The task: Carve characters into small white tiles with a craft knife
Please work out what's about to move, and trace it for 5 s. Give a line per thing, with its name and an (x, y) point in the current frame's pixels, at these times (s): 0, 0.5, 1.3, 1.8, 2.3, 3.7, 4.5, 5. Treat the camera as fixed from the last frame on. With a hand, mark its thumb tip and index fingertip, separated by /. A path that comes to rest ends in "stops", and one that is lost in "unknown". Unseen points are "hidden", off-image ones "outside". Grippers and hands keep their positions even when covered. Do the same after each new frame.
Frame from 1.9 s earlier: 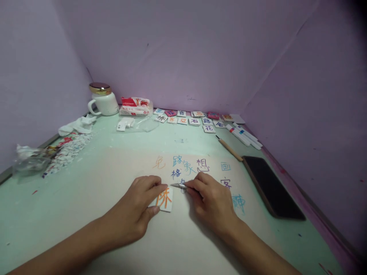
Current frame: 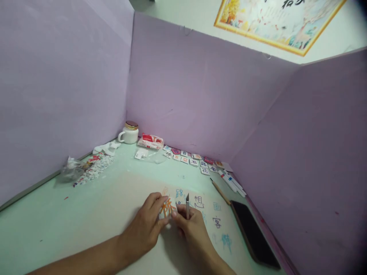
white tile with orange character: (167, 208) (169, 229) (166, 235) (168, 229) (160, 225) (163, 224) stops
silver craft knife: (188, 209) (188, 227) (175, 249) (180, 239) (189, 220) (191, 216) (198, 215) (198, 214)
left hand: (163, 218)/(170, 200) (162, 216)/(166, 219) (158, 224)/(156, 235) (157, 218)/(159, 229) (154, 200)/(149, 214) (154, 238)/(164, 219) (165, 236)/(165, 219) (160, 237)/(164, 222)
right hand: (170, 211)/(170, 212) (173, 222)/(173, 229) (170, 235)/(165, 237) (170, 233)/(166, 234) (178, 217)/(181, 237) (193, 217)/(193, 220) (199, 219)/(196, 218) (197, 219)/(194, 217)

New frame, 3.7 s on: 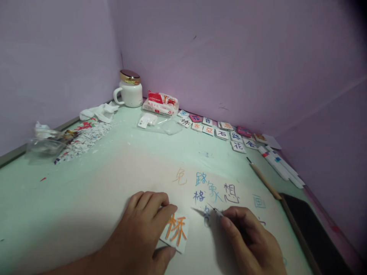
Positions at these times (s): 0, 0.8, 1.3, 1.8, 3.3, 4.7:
white tile with orange character: (175, 231) (175, 240) (175, 236) stops
silver craft knife: (219, 215) (238, 226) (238, 225) outside outside (246, 254)
left hand: (161, 242)/(177, 219) (178, 247)/(178, 222) (171, 243)/(177, 223) (172, 243)/(177, 223) (177, 244)/(179, 225) (177, 243)/(178, 226)
right hand: (224, 219)/(222, 220) (239, 232)/(234, 231) (235, 231)/(230, 230) (229, 246)/(229, 229) (206, 254)/(195, 254) (214, 237)/(206, 236)

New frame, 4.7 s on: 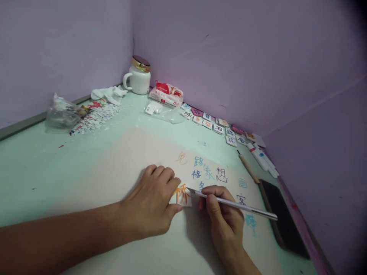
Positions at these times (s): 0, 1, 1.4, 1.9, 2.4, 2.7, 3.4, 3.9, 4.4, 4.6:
white tile with orange character: (181, 196) (181, 196) (181, 196) (181, 196) (181, 195) (181, 195) (181, 195) (181, 195) (185, 201) (185, 201)
silver craft knife: (232, 204) (221, 199) (222, 198) (223, 203) (223, 212) (222, 213) (223, 211) (226, 206) (233, 210) (231, 209)
left hand: (178, 203)/(179, 192) (177, 204)/(178, 195) (177, 202)/(177, 195) (177, 203)/(177, 196) (175, 201)/(177, 196) (178, 200)/(177, 196) (179, 201)/(177, 196) (181, 201)/(177, 197) (173, 205)/(188, 195) (172, 205)/(187, 195)
right hand: (209, 196)/(202, 196) (201, 193)/(194, 197) (203, 191)/(195, 198) (199, 195)/(193, 200) (196, 200)/(191, 206) (195, 202)/(189, 209) (197, 199)/(192, 206) (204, 196)/(197, 205) (205, 204)/(200, 207) (204, 203)/(199, 207)

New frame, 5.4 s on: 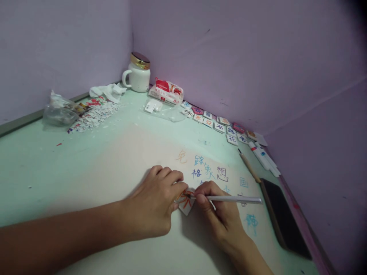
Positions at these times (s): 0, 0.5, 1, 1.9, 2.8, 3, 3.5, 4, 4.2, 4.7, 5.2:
white tile with orange character: (186, 202) (185, 202) (185, 200) (181, 191) (189, 186) (189, 202) (178, 188) (179, 176) (174, 164) (179, 178) (182, 184)
silver craft knife: (224, 199) (223, 194) (234, 195) (234, 186) (230, 185) (230, 185) (226, 182) (227, 182) (229, 184) (226, 183) (225, 186)
left hand: (173, 204)/(186, 196) (173, 203)/(187, 196) (175, 203)/(185, 194) (174, 199)/(183, 185) (183, 195)/(192, 176) (184, 200)/(187, 179) (182, 197)/(186, 179) (187, 173)/(189, 167) (176, 155)/(186, 160) (180, 174)/(189, 162) (187, 176)/(183, 169)
right hand: (199, 195)/(198, 203) (201, 190)/(200, 202) (217, 187)/(210, 195) (225, 175)/(214, 177) (226, 177)/(210, 176) (224, 177)/(210, 176) (222, 175)/(207, 174) (221, 174)/(207, 175) stops

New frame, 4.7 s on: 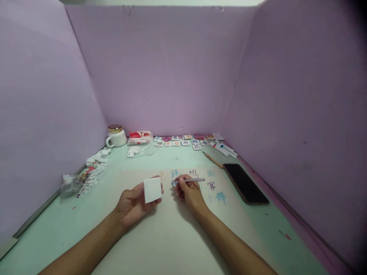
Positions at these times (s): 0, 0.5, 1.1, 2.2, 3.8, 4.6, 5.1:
white tile with orange character: (153, 189) (161, 194) (161, 195) (162, 201) (164, 201) (163, 200) (162, 198)
silver craft knife: (189, 180) (189, 180) (193, 186) (186, 187) (172, 196) stops
left hand: (149, 186)/(158, 178) (159, 187)/(162, 185) (166, 207)/(164, 184) (156, 214)/(161, 187) (160, 208)/(162, 189) stops
right hand: (178, 176)/(177, 182) (178, 177)/(176, 182) (180, 184)/(177, 186) (186, 192)/(177, 173) (187, 177)/(180, 176) (232, 139)/(228, 138) (177, 207)/(178, 206)

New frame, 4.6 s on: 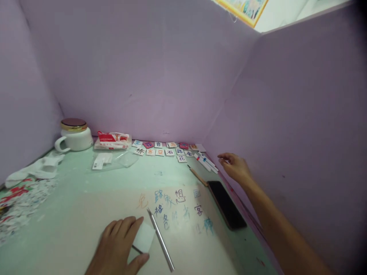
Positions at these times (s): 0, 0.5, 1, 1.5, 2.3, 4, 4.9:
white tile with orange character: (143, 238) (143, 238) (141, 234) (136, 234) (150, 238) hidden (293, 245)
silver craft knife: (161, 240) (157, 231) (168, 203) (175, 208) (175, 208) (187, 198) (334, 230)
left hand: (138, 248)/(143, 222) (142, 253)/(140, 225) (136, 249)/(138, 216) (133, 248)/(134, 211) (144, 256)/(145, 222) outside/(195, 269) (242, 271)/(231, 238)
right hand: (221, 159)/(216, 157) (163, 249)/(164, 247) (165, 222)/(161, 210) (141, 261)/(136, 227) (151, 238)/(151, 215) (188, 204)/(186, 203) (310, 222)/(312, 229)

